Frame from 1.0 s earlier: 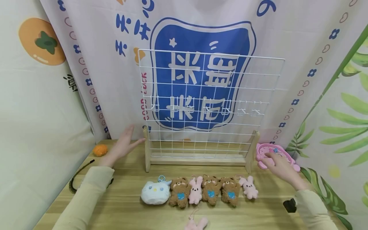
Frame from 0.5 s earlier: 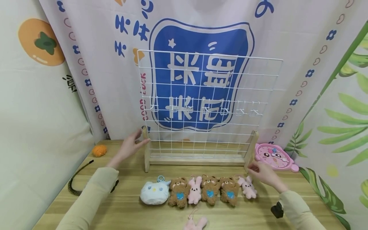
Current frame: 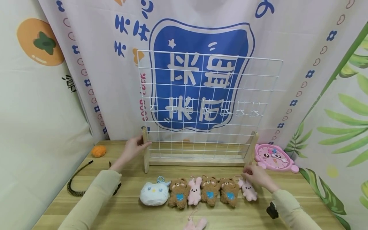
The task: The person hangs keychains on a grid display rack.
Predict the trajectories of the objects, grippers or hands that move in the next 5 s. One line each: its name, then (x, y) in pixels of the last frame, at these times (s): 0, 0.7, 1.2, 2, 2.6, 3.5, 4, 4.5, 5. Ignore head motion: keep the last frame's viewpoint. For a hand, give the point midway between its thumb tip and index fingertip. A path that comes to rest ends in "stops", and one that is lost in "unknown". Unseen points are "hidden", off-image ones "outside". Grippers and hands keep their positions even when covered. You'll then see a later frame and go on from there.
pink bunny plush keychain: (248, 190) (246, 193) (246, 194) (245, 194) (251, 168) (254, 135) (245, 134) stops
right hand: (237, 174) (236, 178) (236, 178) (244, 172) (255, 155) (258, 112) (257, 117) (245, 152) (221, 173)

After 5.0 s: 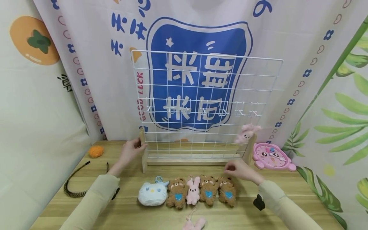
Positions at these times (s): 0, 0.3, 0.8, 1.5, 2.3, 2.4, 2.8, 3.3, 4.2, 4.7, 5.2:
brown bear plush keychain: (227, 191) (227, 191) (227, 192) (231, 187) (237, 148) (238, 141) (240, 126) (240, 125) (240, 129) stops
right hand: (219, 172) (216, 176) (216, 176) (226, 173) (239, 138) (241, 131) (243, 115) (243, 113) (242, 117) (241, 118) (243, 115)

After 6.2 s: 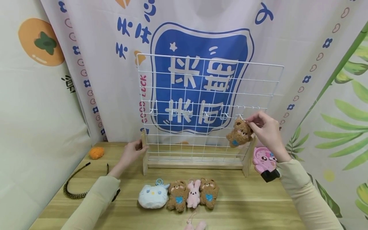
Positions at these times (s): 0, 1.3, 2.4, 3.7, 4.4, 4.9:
brown bear plush keychain: (240, 133) (235, 142) (229, 146) (229, 143) (238, 137) (231, 135)
small white wire hook: (240, 114) (236, 127) (236, 130) (236, 127) (241, 114) (239, 114)
right hand: (243, 122) (237, 130) (230, 130) (232, 127) (238, 117) (235, 119)

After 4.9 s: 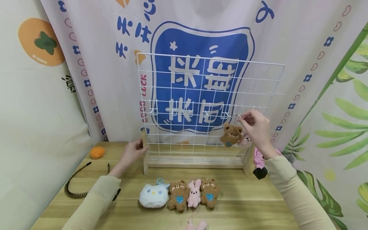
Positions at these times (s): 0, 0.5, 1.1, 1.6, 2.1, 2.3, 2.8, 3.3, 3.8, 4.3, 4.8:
brown bear plush keychain: (210, 193) (210, 193) (210, 193) (211, 192) (212, 192) (213, 192) (220, 167) (226, 142) (228, 135) (224, 136) (224, 135)
right hand: (235, 118) (227, 144) (202, 174) (203, 177) (206, 169) (209, 169) (219, 153) (227, 120) (227, 112) (225, 112) (221, 136)

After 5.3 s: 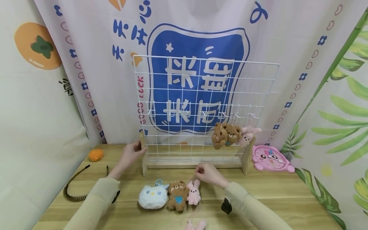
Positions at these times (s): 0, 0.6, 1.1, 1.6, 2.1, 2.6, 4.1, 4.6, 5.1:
pink bunny plush keychain: (194, 194) (194, 193) (195, 193) (201, 159) (204, 136) (202, 134) stops
right hand: (190, 174) (190, 178) (193, 169) (199, 147) (203, 115) (202, 112) (171, 179) (173, 180) (175, 171)

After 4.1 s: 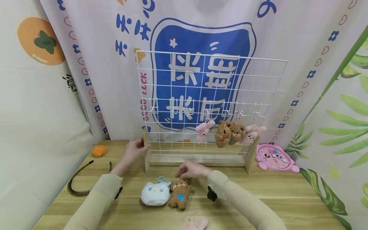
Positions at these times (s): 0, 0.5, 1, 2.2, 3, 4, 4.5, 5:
brown bear plush keychain: (181, 193) (179, 196) (180, 194) (189, 133) stops
right hand: (173, 176) (176, 178) (178, 169) (186, 113) (188, 108) (165, 173) (160, 177) (161, 179)

